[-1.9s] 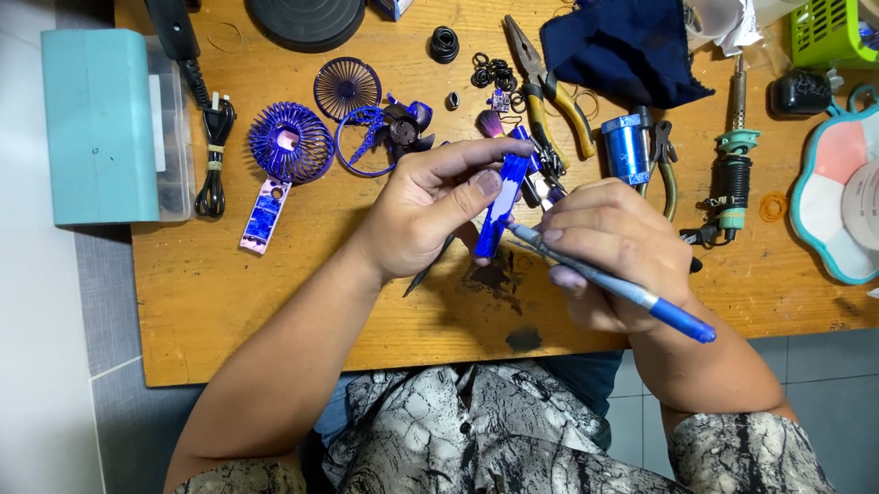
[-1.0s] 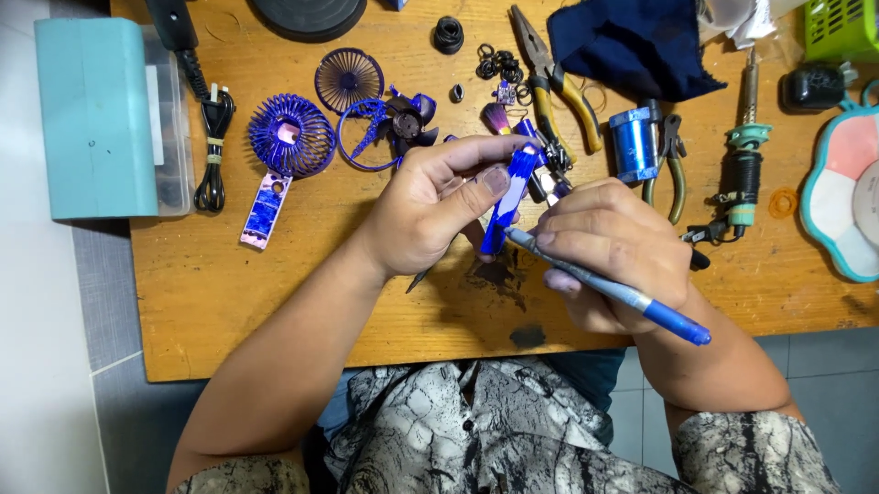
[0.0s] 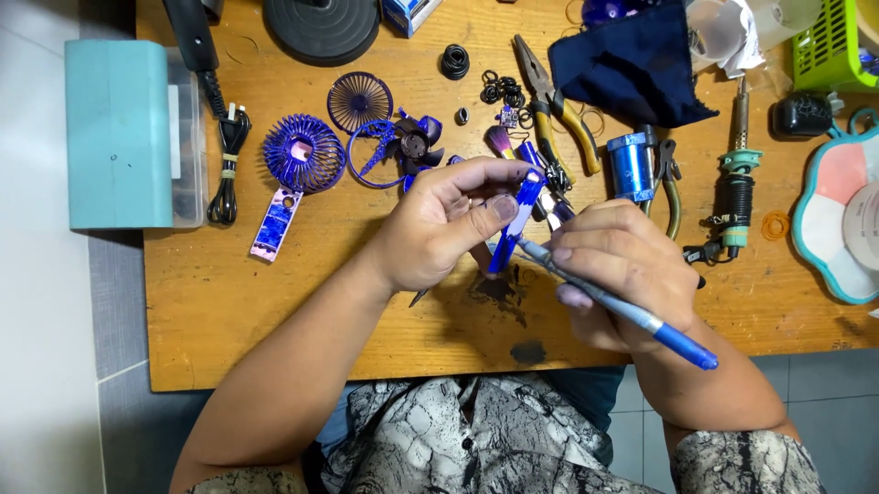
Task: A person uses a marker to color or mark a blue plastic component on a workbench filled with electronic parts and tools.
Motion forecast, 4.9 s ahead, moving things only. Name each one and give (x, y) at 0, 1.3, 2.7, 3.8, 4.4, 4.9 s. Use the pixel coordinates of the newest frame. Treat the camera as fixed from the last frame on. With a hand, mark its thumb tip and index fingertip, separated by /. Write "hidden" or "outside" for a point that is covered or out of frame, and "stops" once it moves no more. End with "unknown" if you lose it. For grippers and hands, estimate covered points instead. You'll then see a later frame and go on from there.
grey and blue marker: (614, 303) (612, 298) (638, 295) (632, 278) (624, 293) (620, 301)
left hand: (513, 207)/(532, 171) (508, 208)/(528, 174) (498, 194)/(531, 158) (511, 220)/(544, 180) stops
right hand: (562, 286)/(556, 260) (562, 287)/(554, 259) (595, 281)/(583, 250) (583, 265)/(576, 232) (572, 279)/(561, 252) (566, 286)/(554, 264)

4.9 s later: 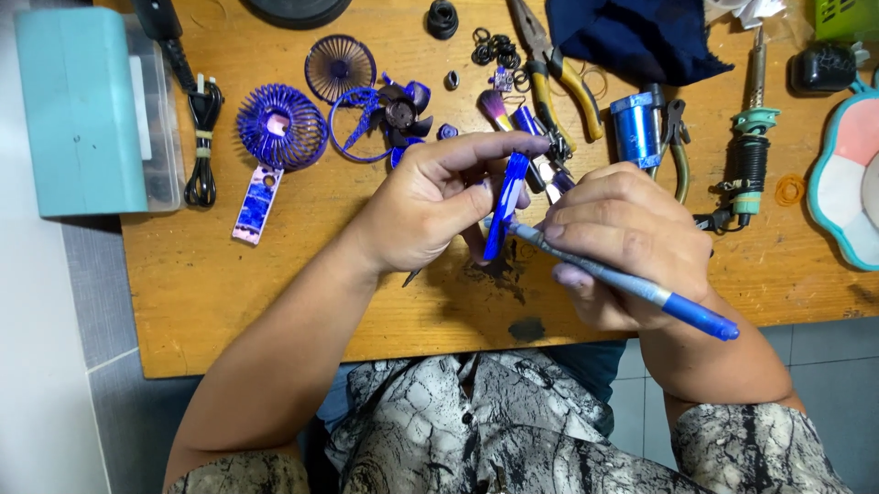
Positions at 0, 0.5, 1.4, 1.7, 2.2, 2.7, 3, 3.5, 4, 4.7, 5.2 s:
grey and blue marker: (622, 280) (624, 279) (624, 280) (625, 275) (630, 270) (637, 280) (645, 262) (626, 258) (623, 268) stops
right hand: (564, 265)/(550, 241) (565, 268)/(553, 240) (563, 263)/(556, 239) (566, 253)/(563, 234) (569, 252)/(564, 226) (573, 260)/(566, 243) (592, 243)/(582, 217) (570, 247)/(567, 214) (563, 252)/(556, 225) (566, 258)/(557, 226) (567, 261)/(556, 233)

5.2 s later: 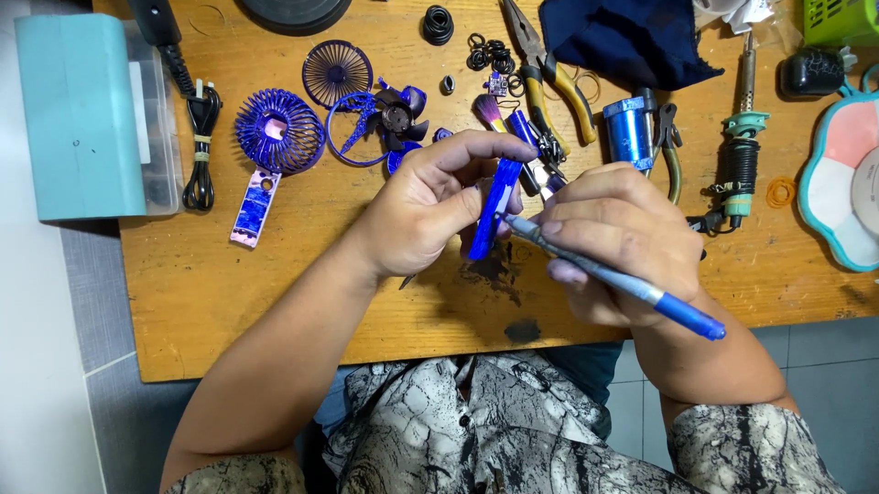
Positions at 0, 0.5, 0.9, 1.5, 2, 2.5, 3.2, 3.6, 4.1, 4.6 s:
grey and blue marker: (611, 274) (611, 281) (602, 281) (612, 279) (599, 284) (594, 290) (611, 282) (603, 292) (607, 289) (612, 280)
right hand: (558, 263)/(547, 237) (554, 270)/(544, 238) (545, 271)/(536, 236) (550, 267)/(548, 234) (543, 273)/(538, 241) (534, 280)/(530, 248) (552, 265)/(550, 239) (545, 284)/(540, 251) (547, 275)/(544, 246) (554, 266)/(554, 238)

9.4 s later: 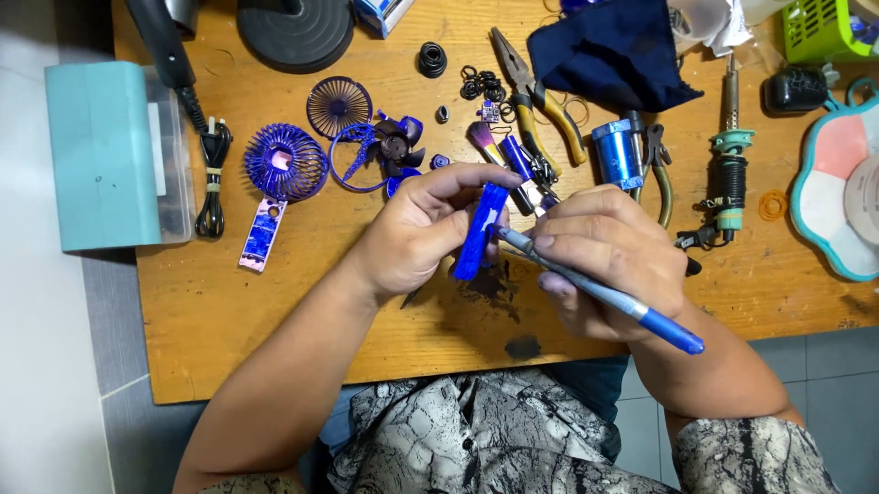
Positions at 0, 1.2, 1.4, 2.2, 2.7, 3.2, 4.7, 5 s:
grey and blue marker: (599, 288) (593, 290) (612, 289) (638, 273) (634, 271) (661, 234) (600, 278) (598, 283)
left hand: (492, 212)/(516, 182) (496, 211)/(516, 175) (494, 209)/(516, 173) (493, 207)/(513, 174) (491, 194)/(509, 166) (487, 215)/(503, 190) (494, 206)/(513, 181) (495, 208)/(515, 182)
right hand: (549, 275)/(540, 248) (540, 289)/(530, 261) (559, 286)/(542, 252) (600, 272)/(568, 235) (588, 266)/(568, 233) (625, 242)/(591, 213) (546, 269)/(537, 238) (546, 279)/(532, 247)

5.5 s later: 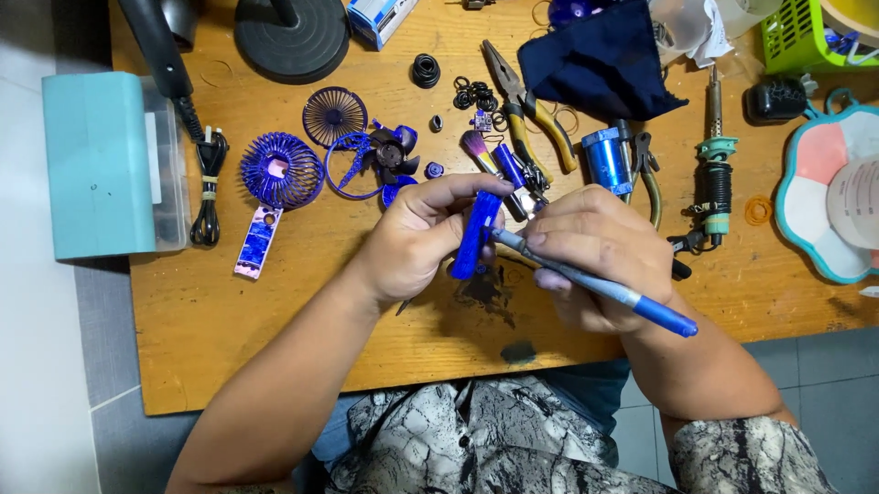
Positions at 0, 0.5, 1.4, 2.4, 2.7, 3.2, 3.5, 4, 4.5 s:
blue plastic fan handle cover: (475, 236) (476, 236) (473, 235) (474, 241) (473, 241) (454, 210) (458, 207) (475, 209) (467, 208)
grey and blue marker: (592, 280) (594, 282) (591, 283) (594, 288) (601, 283) (622, 283) (635, 268) (657, 248) (629, 249)
left hand: (485, 214)/(505, 187) (487, 213)/(505, 189) (485, 212)/(499, 185) (487, 220)/(504, 193) (486, 221)/(505, 194) (462, 195)/(477, 141) (463, 191)/(476, 144) (478, 207)/(493, 146) (467, 219)/(478, 139)
right hand: (541, 280)/(529, 247) (543, 278)/(533, 248) (541, 284)/(528, 250) (537, 291)/(529, 250) (550, 282)/(547, 240) (574, 269)/(565, 246) (588, 255)/(581, 231) (613, 239)/(600, 206) (580, 244)/(568, 212)

